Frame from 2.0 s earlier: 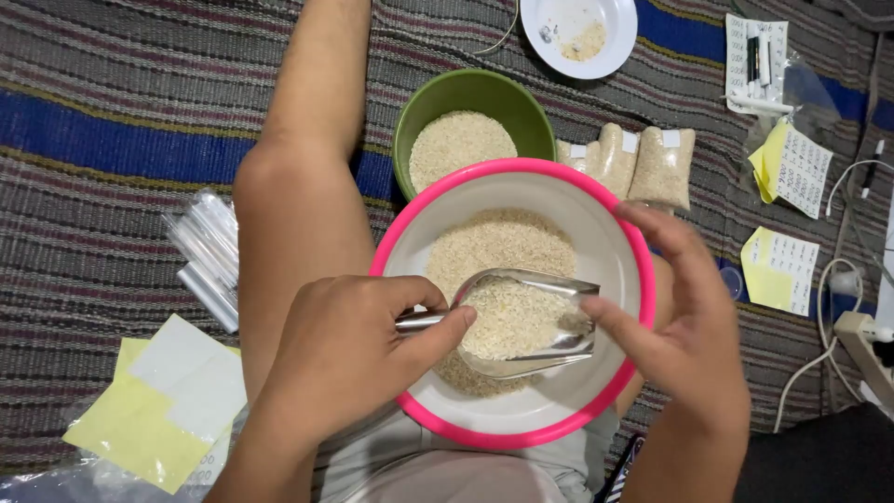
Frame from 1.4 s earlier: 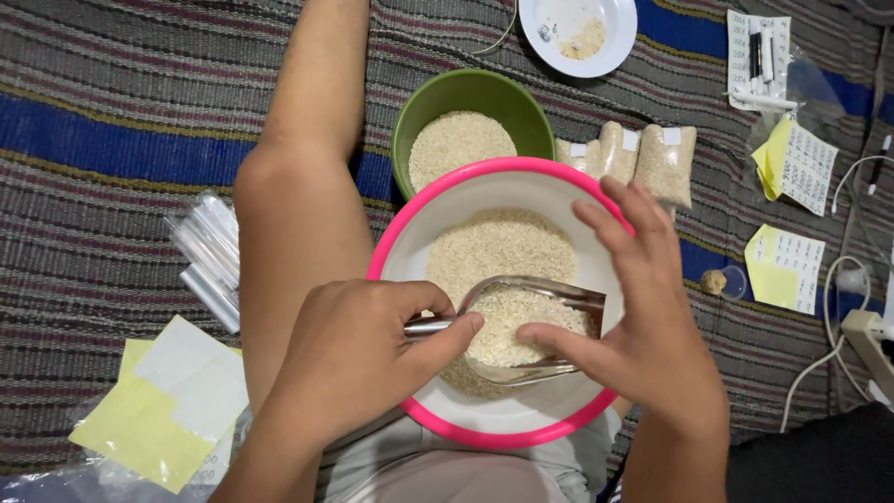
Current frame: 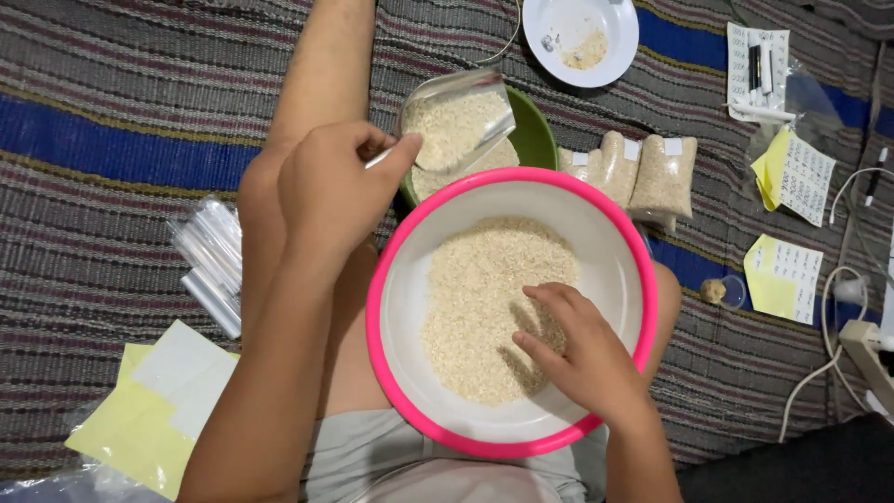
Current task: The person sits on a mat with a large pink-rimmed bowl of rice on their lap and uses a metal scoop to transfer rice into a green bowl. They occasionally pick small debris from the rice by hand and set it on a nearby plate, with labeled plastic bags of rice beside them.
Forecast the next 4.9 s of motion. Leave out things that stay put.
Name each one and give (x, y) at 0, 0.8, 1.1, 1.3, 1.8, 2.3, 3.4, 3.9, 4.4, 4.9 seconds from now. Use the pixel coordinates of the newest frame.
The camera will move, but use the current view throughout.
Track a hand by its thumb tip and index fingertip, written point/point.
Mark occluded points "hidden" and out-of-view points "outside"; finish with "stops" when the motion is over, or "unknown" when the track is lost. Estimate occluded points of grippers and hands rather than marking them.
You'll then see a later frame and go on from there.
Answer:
metal scoop: (451, 126) (456, 146) (458, 270) (457, 295) (486, 322) (475, 310) (414, 300) (405, 305) (398, 298) (387, 290)
left hand: (411, 141)/(389, 155) (400, 195)/(393, 198) (397, 294)/(390, 303) (411, 312)/(394, 313) (452, 331)/(427, 331) (434, 323)/(411, 324) (361, 323)/(356, 331) (360, 332)/(353, 342) (352, 327)/(348, 340) (346, 321)/(336, 341)
right hand: (523, 342)/(527, 293) (473, 385)/(463, 368) (480, 392)/(469, 379) (513, 373)/(502, 358) (530, 318)/(517, 299) (561, 323)/(545, 306) (463, 329)/(442, 273) (449, 336)/(430, 286) (439, 334)/(438, 252) (424, 332)/(433, 235)

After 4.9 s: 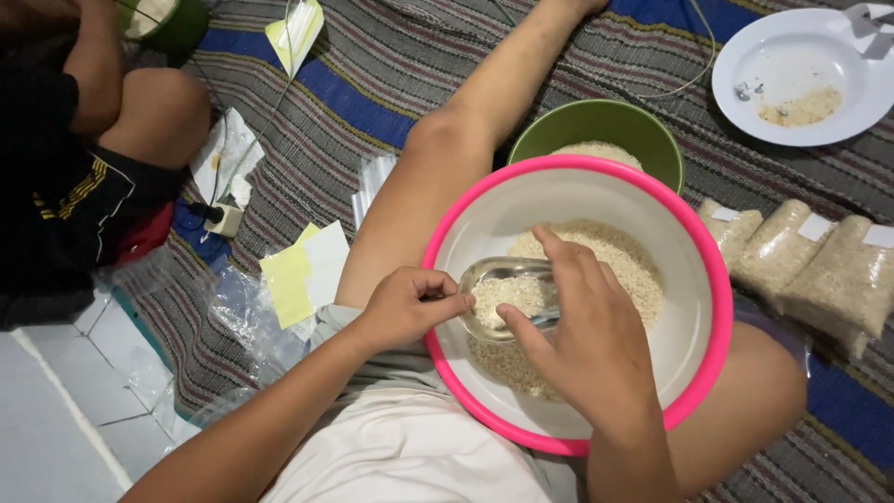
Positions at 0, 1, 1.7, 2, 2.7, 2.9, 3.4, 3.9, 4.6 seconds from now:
metal scoop: (508, 298) (513, 305) (516, 317) (526, 316) (540, 297) (542, 298) (539, 286) (576, 253) (597, 148)
left hand: (466, 305)/(452, 317) (473, 309)/(466, 324) (476, 319)/(465, 332) (487, 318)/(474, 328) (504, 291)/(487, 290) (507, 288)/(487, 293) (516, 280)/(492, 290) (527, 247)/(520, 249) (562, 174)/(553, 154)
right hand: (506, 314)/(538, 228) (534, 295)/(556, 235) (547, 301)/(562, 245) (553, 307)/(565, 245) (551, 299)/(599, 235) (586, 312)/(631, 255) (548, 297)/(606, 234) (692, 323)/(711, 287) (662, 364)/(665, 345)

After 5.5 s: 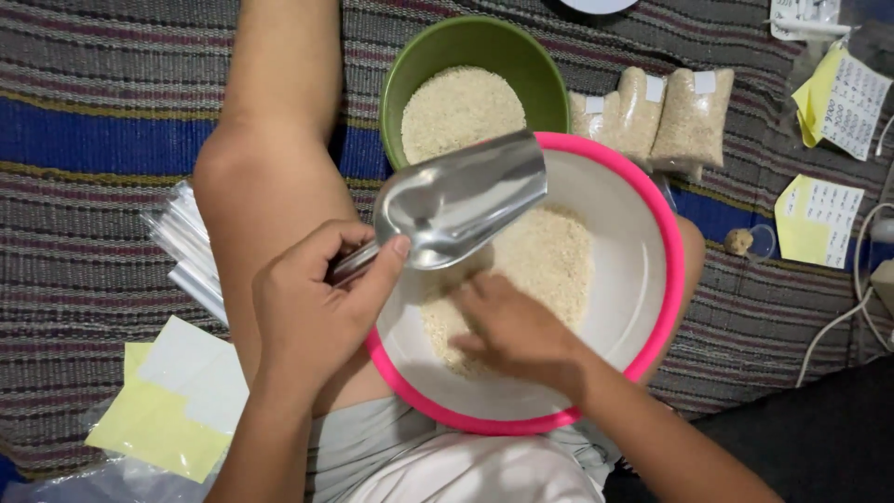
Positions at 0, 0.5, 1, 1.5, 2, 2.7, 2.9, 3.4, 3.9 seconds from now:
metal scoop: (450, 203) (450, 265) (495, 290) (629, 364) (612, 373) (600, 367) (599, 366) (599, 367) (532, 289)
pink-rimmed white bowl of rice: (524, 284) (524, 284) (524, 284) (666, 316) (639, 321) (636, 328) (636, 327) (635, 328) (574, 284)
left hand: (396, 250)/(375, 239) (407, 291)/(387, 286) (449, 317)/(435, 299) (552, 384)/(524, 373) (559, 389)/(534, 381) (550, 381)/(525, 376) (549, 381)/(524, 373) (547, 383)/(526, 376) (470, 321)/(460, 300)
right hand: (461, 345)/(441, 284) (504, 344)/(494, 334) (643, 281)/(699, 248) (765, 277)/(767, 267) (740, 276)/(750, 279) (733, 276)/(748, 281) (732, 278)/(750, 282) (729, 277)/(745, 280) (694, 254)/(701, 243)

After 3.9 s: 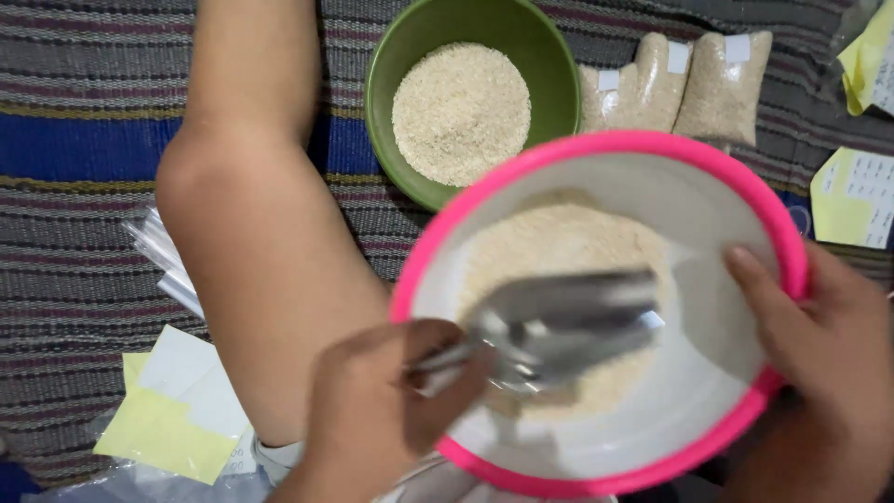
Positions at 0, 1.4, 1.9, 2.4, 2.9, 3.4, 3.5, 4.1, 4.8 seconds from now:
metal scoop: (549, 331) (427, 219) (423, 216) (423, 211) (427, 200) (427, 202) (426, 205) (424, 217) (423, 231)
pink-rimmed white bowl of rice: (599, 313) (549, 267) stops
left hand: (476, 372)/(464, 346) (374, 279)/(341, 266) (371, 273)/(339, 260) (368, 271)/(334, 254) (370, 261)/(336, 245) (370, 263)/(336, 246) (370, 267)/(336, 250) (367, 277)/(334, 260) (363, 286)/(334, 266)
right hand: (745, 266)/(753, 251) (508, 317)/(497, 294) (528, 298)/(527, 275) (536, 277)/(537, 272) (546, 253)/(542, 239) (526, 239)/(523, 233) (530, 245)/(521, 240) (557, 274)/(544, 262) (752, 285)/(781, 248)

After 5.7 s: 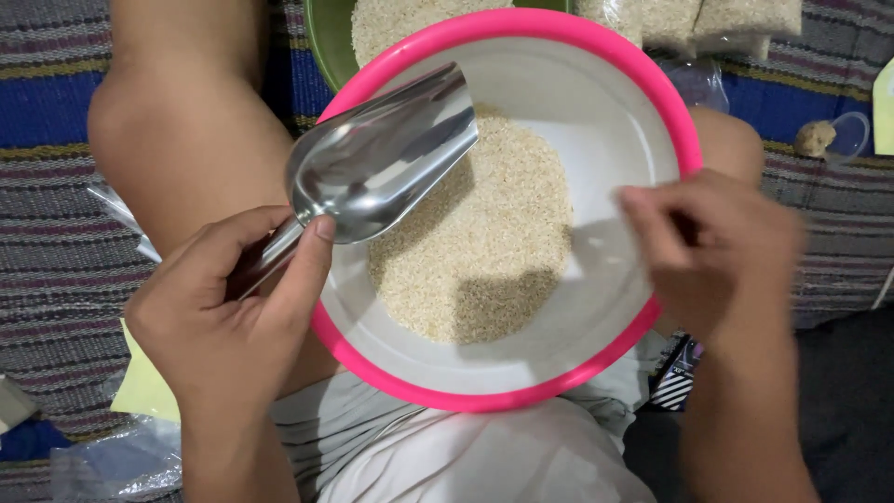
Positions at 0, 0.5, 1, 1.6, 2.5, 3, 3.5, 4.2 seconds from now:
metal scoop: (373, 163) (376, 167) (385, 169) stops
right hand: (631, 194)/(639, 203) (562, 162)/(567, 130) (570, 170)/(574, 146) (562, 219)/(576, 156) (504, 289)/(473, 240) (539, 239)/(575, 151) (530, 248)/(539, 145) (528, 247)/(536, 159)

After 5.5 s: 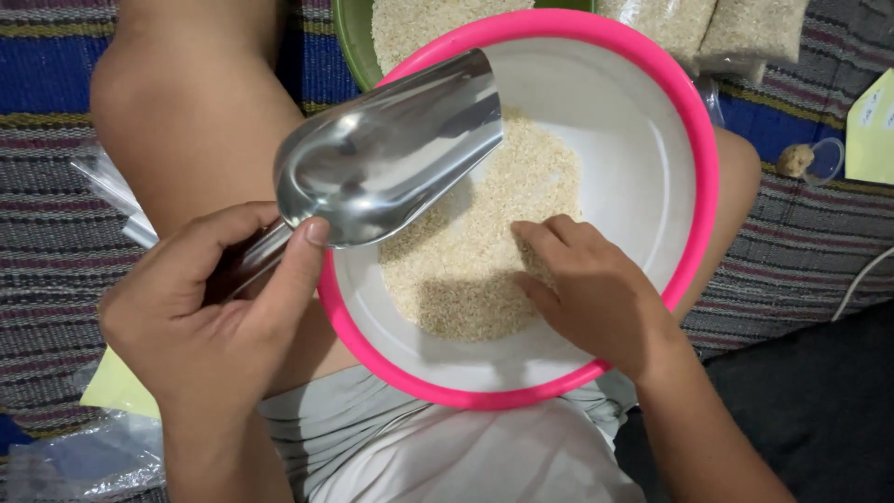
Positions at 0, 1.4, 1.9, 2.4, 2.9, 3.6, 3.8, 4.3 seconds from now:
metal scoop: (379, 158) (379, 172) (380, 177) (379, 170) (379, 166) (356, 144) (345, 143) (347, 142)
left hand: (310, 227)/(265, 206) (313, 239)/(272, 216) (315, 240)/(277, 220) (313, 236)/(272, 212) (316, 232)/(274, 210) (289, 221)/(249, 210) stops
right hand: (528, 288)/(515, 228) (480, 342)/(449, 307) (514, 339)/(511, 335) (577, 261)/(551, 209) (506, 274)/(473, 197) (483, 300)/(440, 255) (521, 241)/(506, 167) (489, 350)/(443, 310)

